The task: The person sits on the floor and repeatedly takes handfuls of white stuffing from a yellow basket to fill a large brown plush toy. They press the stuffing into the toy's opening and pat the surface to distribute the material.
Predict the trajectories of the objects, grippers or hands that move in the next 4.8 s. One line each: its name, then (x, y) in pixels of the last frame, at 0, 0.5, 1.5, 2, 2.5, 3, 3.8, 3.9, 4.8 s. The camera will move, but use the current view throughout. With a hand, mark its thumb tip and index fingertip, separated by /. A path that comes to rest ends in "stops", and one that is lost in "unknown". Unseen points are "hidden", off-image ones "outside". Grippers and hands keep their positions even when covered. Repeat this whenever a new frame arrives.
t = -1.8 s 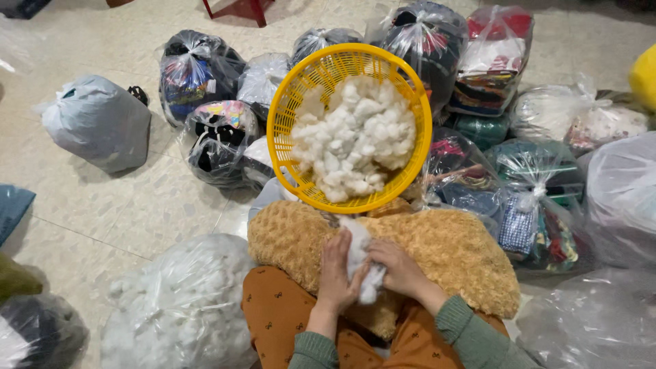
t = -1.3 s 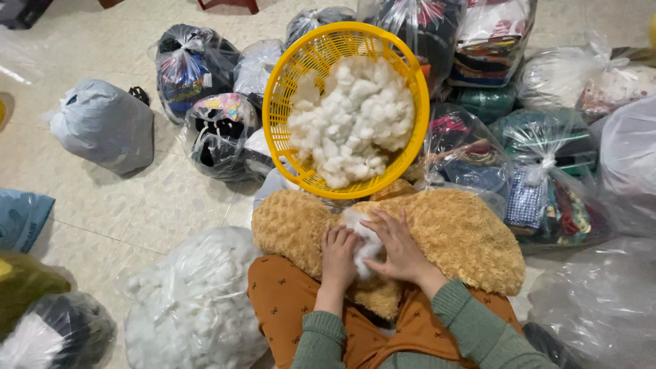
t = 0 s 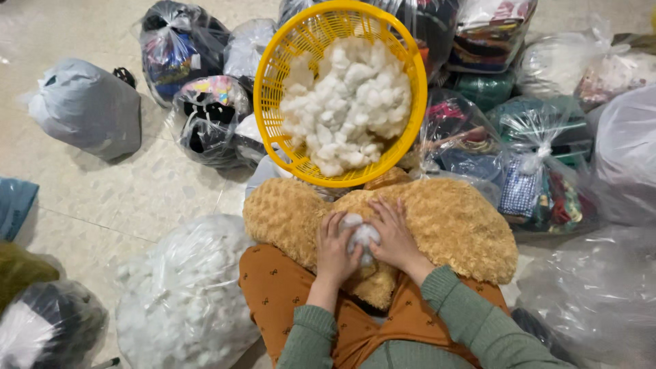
left hand: (358, 248)/(355, 231) (354, 242)/(354, 233) (357, 234)/(354, 220) (364, 235)/(356, 216) (359, 226)/(343, 204) (350, 211)/(345, 206) (353, 213)/(352, 212) (350, 204)/(354, 205) (348, 230)/(352, 202)
right hand: (369, 241)/(365, 224) (369, 233)/(369, 219) (383, 227)/(376, 194) (369, 233)/(364, 198) (381, 220)/(369, 189) (374, 222)/(370, 185) (377, 212)/(365, 177) (378, 216)/(367, 181) (385, 218)/(369, 177)

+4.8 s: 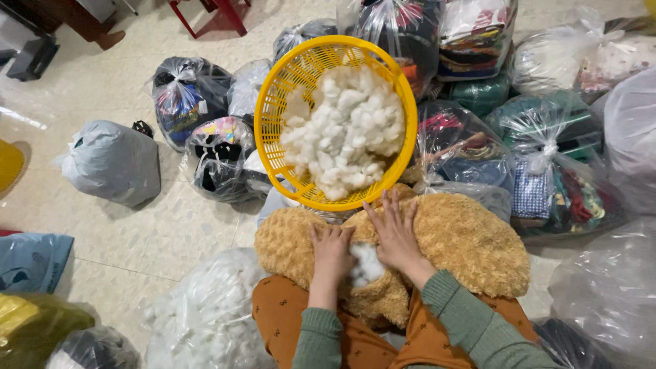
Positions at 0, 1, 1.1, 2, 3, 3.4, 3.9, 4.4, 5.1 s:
left hand: (352, 255)/(353, 226) (354, 239)/(352, 233) (351, 231)/(351, 222) (361, 234)/(363, 222) (371, 257)/(365, 210) (356, 231)/(358, 217) (362, 266)/(350, 216) (348, 237)/(347, 229) (370, 260)/(353, 228)
right hand: (387, 239)/(366, 200) (378, 244)/(369, 198) (368, 250)/(362, 201) (376, 256)/(375, 200) (379, 259)/(367, 205) (380, 254)/(369, 202) (377, 257)/(368, 203) (380, 259)/(364, 208) (381, 261)/(362, 211)

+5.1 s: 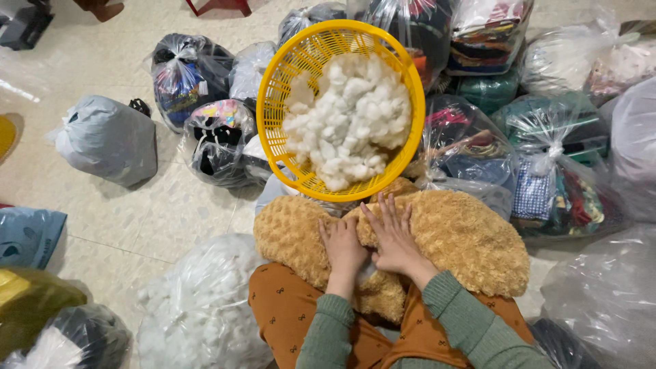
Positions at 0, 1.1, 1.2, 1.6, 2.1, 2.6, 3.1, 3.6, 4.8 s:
handful of white stuffing: (367, 266) (362, 260) (361, 261) (354, 258) stops
left hand: (369, 254)/(354, 220) (343, 257)/(350, 218) (340, 253)/(349, 216) (323, 271)/(301, 232) (328, 259)/(291, 224) (315, 253)/(293, 219) (341, 255)/(307, 221) (341, 262)/(316, 227) (357, 233)/(350, 207)
right hand: (380, 255)/(365, 204) (375, 248)/(370, 199) (374, 249)/(371, 198) (374, 249)/(372, 198) (373, 245)/(373, 196) (371, 248)/(371, 198) (373, 247)/(370, 202) (370, 250)/(367, 205) (359, 232)/(368, 193)

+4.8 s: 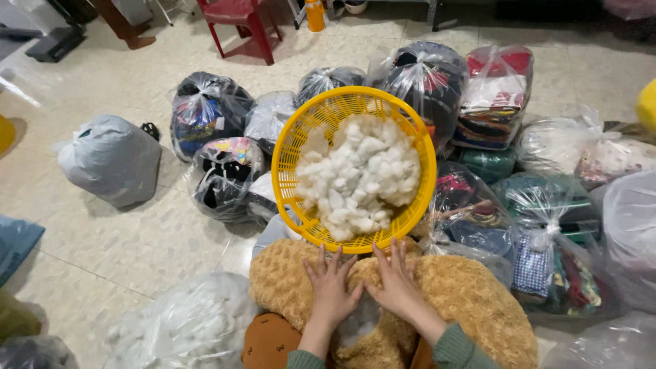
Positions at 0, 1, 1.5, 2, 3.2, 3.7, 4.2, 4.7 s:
large brown plush toy: (395, 304) (375, 288) (377, 294) (374, 301) (388, 307) stops
handful of white stuffing: hidden (357, 217) (353, 208) (351, 211) (359, 309) (363, 316) (361, 324) (355, 314)
left hand: (363, 285)/(357, 256) (343, 269)/(326, 255) (344, 267)/(330, 256) (333, 258)/(310, 238) (352, 301)/(349, 285) (359, 324)/(358, 310) (349, 315)/(346, 299) (343, 309)/(330, 271)
right hand: (364, 284)/(376, 244) (347, 227)/(345, 216) (359, 216)/(361, 211) (377, 216)/(378, 199) (365, 319)/(359, 311) (368, 309)/(363, 287) (367, 319)/(376, 316) (365, 306)/(364, 266)

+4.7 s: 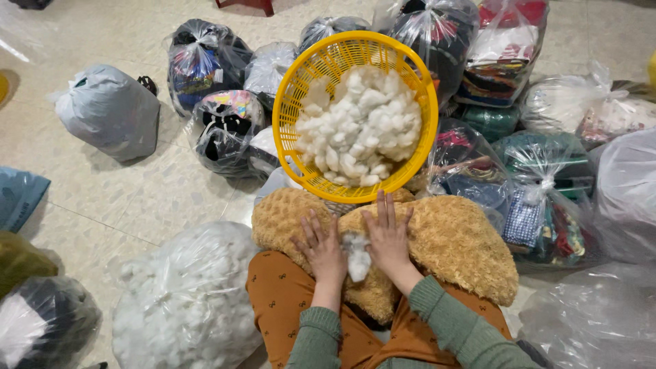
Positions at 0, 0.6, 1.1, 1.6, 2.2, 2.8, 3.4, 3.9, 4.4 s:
left hand: (345, 252)/(334, 216) (338, 258)/(339, 220) (354, 264)/(341, 222) (374, 280)/(345, 223) (345, 270)/(348, 220) (343, 245)/(328, 211) (343, 237)/(324, 218) (348, 243)/(338, 218) (369, 266)/(367, 225)
right hand: (366, 248)/(366, 212) (376, 253)/(380, 208) (385, 242)/(378, 199) (385, 249)/(374, 206) (367, 250)/(381, 211) (386, 251)/(375, 216) (378, 253)/(371, 219) (391, 257)/(369, 220) (376, 259)/(376, 218)

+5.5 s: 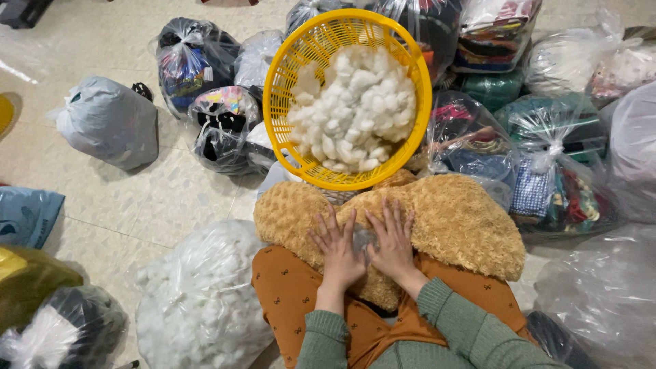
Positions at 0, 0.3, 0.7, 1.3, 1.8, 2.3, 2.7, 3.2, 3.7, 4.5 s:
large brown plush toy: (390, 232) (389, 233) (389, 232) (389, 232) (388, 235) (387, 230) (386, 234) (379, 216) (365, 212) (363, 213)
left hand: (366, 249)/(352, 209) (345, 248)/(335, 206) (360, 241)/(349, 217) (361, 235)/(351, 214) (352, 233)/(350, 224) (356, 228)/(351, 219) (357, 231)/(354, 221) (361, 224)/(353, 210) (358, 210)/(338, 190) (365, 217)/(348, 202)
right hand: (371, 243)/(368, 210) (382, 241)/(367, 210) (365, 240)/(368, 209) (368, 240)/(367, 210) (369, 244)/(364, 215) (371, 240)/(366, 212) (372, 244)/(366, 213) (365, 219)/(368, 186) (374, 148)/(390, 119) (377, 121)/(383, 104)

